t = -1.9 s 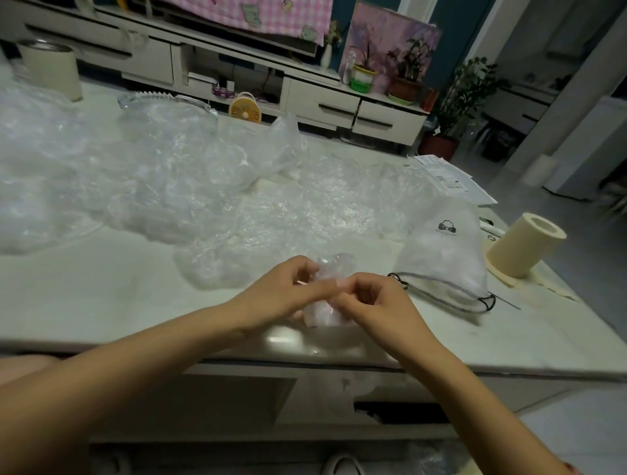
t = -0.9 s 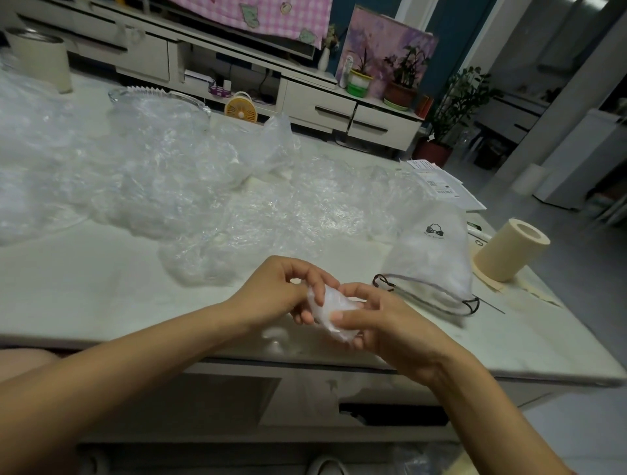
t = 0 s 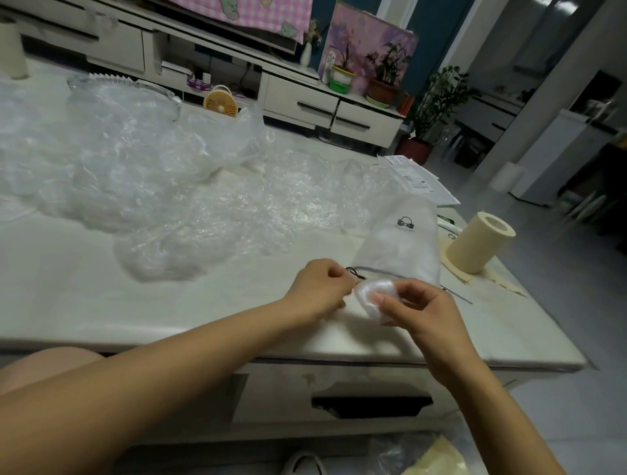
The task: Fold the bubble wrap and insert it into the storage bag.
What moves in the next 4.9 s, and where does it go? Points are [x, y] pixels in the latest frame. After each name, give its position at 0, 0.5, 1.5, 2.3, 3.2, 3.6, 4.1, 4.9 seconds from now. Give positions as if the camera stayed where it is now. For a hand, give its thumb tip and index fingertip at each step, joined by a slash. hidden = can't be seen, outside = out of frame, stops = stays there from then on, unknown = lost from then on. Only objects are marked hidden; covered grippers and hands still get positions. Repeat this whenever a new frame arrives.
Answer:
white drawstring storage bag: [402, 247] [404, 242] [411, 235] [399, 246] stops
clear bubble wrap piece: [374, 298] [391, 288] hidden hidden hidden hidden hidden hidden
clear bubble wrap piece: [243, 221] [243, 221] [237, 209] [238, 279] [270, 283] [295, 282] [272, 320] [260, 315]
left hand: [353, 282]/[356, 284] [368, 241]/[362, 243] [249, 240]/[262, 234] [260, 341]/[268, 285] [259, 250]/[247, 256] [285, 255]/[266, 269] [266, 226]/[248, 225] [291, 276]/[300, 283]
right hand: [371, 299]/[372, 294] [393, 285]/[399, 277] [362, 252]/[359, 227] [288, 315]/[275, 289] [313, 270]/[333, 294] [343, 271]/[333, 258] [265, 304]/[281, 299] [300, 279]/[277, 272]

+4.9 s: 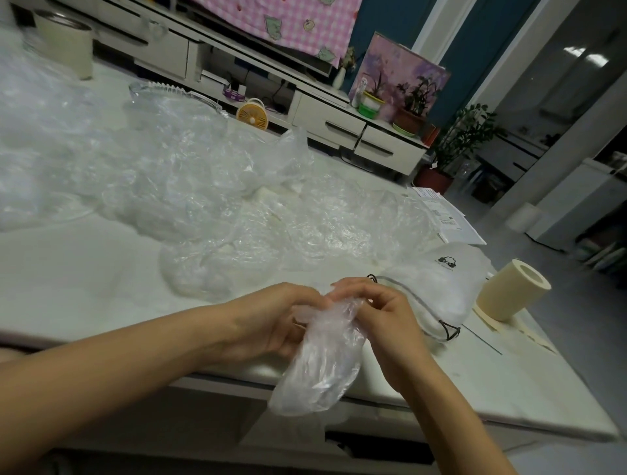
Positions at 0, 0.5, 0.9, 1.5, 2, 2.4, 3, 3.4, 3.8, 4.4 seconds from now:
clear bubble wrap piece: [321, 357] [299, 327] [319, 308] [338, 304] [335, 316] [338, 338] [392, 342] [439, 333] [428, 322] hidden
left hand: [338, 312]/[344, 320] [317, 296]/[320, 300] [345, 272]/[340, 294] [323, 305]/[327, 299] [299, 308]/[316, 310] [335, 307]/[337, 325] [375, 340]/[384, 338] [386, 285]/[399, 256] [402, 272]/[396, 271] [402, 309]/[402, 303]
right hand: [341, 313]/[326, 307] [309, 331]/[299, 316] [320, 307]/[321, 325] [334, 312]/[336, 293] [367, 304]/[357, 322] [332, 344]/[328, 334] [396, 346]/[379, 325] [447, 322]/[456, 326] [432, 322]/[436, 313] [441, 305]/[439, 299]

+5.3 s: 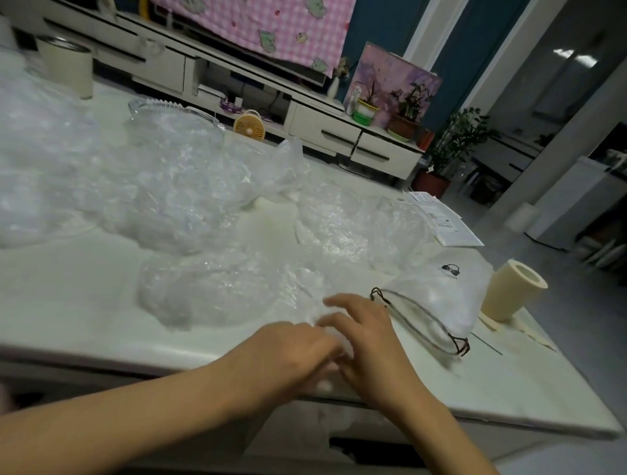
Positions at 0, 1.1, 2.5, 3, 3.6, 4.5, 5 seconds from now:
clear bubble wrap piece: [309, 299] [350, 333] [358, 299] [328, 363] [335, 334] [337, 363] [322, 347]
left hand: [331, 359]/[335, 346] [302, 341]/[316, 320] [310, 258]/[313, 253] [288, 359]/[295, 348] [307, 321]/[286, 315] [326, 305]/[329, 302] [325, 311]/[329, 314]
right hand: [329, 347]/[315, 320] [391, 336]/[384, 344] [413, 320]/[405, 314] [367, 370]/[359, 363] [380, 319]/[382, 312] [326, 310]/[317, 296] [354, 313]/[335, 275]

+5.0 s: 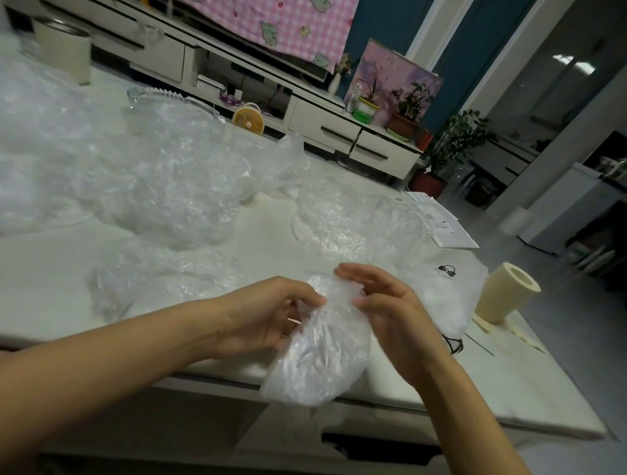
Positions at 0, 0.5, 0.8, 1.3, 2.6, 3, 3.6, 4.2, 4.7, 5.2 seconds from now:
white drawstring storage bag: [441, 297] [441, 297] [441, 297] [441, 297] [441, 297] [441, 297] [468, 294] [436, 290] [428, 299] [428, 299]
clear bubble wrap piece: [321, 345] [313, 297] [323, 313] [338, 317] [327, 331] [398, 316] [442, 316] hidden hidden hidden
clear bubble wrap piece: [162, 278] [162, 278] [162, 278] [162, 278] [162, 278] [162, 278] [162, 278] [162, 278] [226, 291] [226, 301]
left hand: [326, 309]/[330, 312] [304, 292]/[310, 293] [347, 293]/[338, 301] [325, 307]/[333, 296] [327, 320]/[340, 326] [350, 294]/[361, 303] [393, 317]/[417, 310] [362, 317]/[377, 314] [210, 259]/[227, 248] [206, 312]/[222, 265]
right hand: [355, 312]/[337, 274] [310, 323]/[312, 323] [317, 313]/[323, 334] [333, 329]/[330, 302] [334, 340]/[328, 329] [401, 317]/[394, 310] [436, 317]/[443, 315] [408, 308]/[413, 294] [246, 304]/[256, 261] [254, 304]/[254, 304]

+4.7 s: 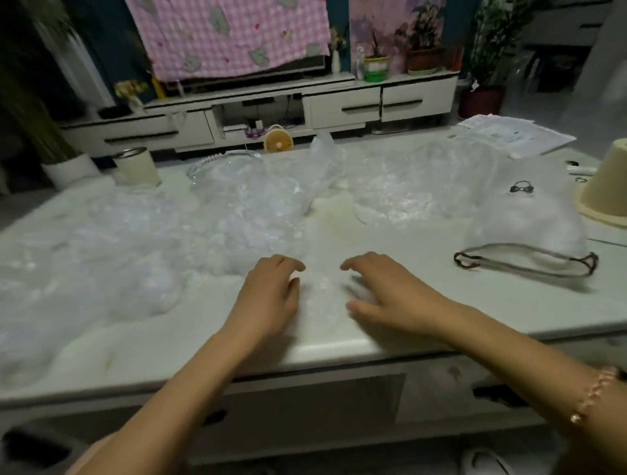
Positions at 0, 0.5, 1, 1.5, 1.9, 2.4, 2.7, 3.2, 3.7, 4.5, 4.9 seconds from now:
clear bubble wrap piece: [323, 294] [327, 302] [338, 304] [325, 306] [318, 296] [331, 293] [377, 357] [367, 338] [363, 340] [342, 292] [337, 284]
left hand: [299, 272]/[307, 257] [314, 314]/[310, 272] [323, 326]/[331, 298] [261, 330]/[293, 307] [276, 283]/[278, 297] [283, 279]/[265, 300] [328, 307]/[303, 298] [348, 275]/[336, 294] [351, 277]/[369, 290] [341, 275]/[352, 283] [337, 280]/[340, 278]
right hand: [343, 296]/[335, 258] [350, 294]/[349, 294] [354, 326]/[346, 308] [350, 301]/[353, 308] [340, 268]/[371, 290] [369, 259]/[382, 256] [322, 300]/[314, 267] [332, 285]/[339, 287] [366, 286]/[355, 295] [334, 304]/[339, 312] [340, 294]/[349, 307]

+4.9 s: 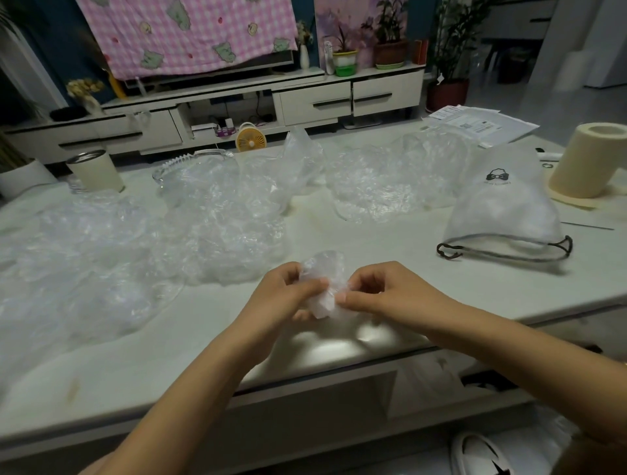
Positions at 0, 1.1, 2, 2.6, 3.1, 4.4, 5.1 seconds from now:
white drawstring storage bag: [503, 211] [503, 211] [503, 211] [503, 211] [503, 211] [492, 197] [479, 196]
clear bubble wrap piece: [323, 282] [391, 274] [439, 259] [514, 245] [539, 252] hidden hidden
left hand: [325, 280]/[328, 277] [386, 271]/[380, 262] [456, 288]/[470, 276] [532, 245]/[524, 236] [498, 230]/[476, 246] [467, 229]/[459, 241] [374, 216]/[368, 215]
right hand: [330, 295]/[340, 307] [407, 285]/[407, 294] [444, 275]/[438, 263] [507, 252]/[501, 247] [531, 252]/[553, 233] [501, 202]/[495, 199] [479, 216]/[479, 203]

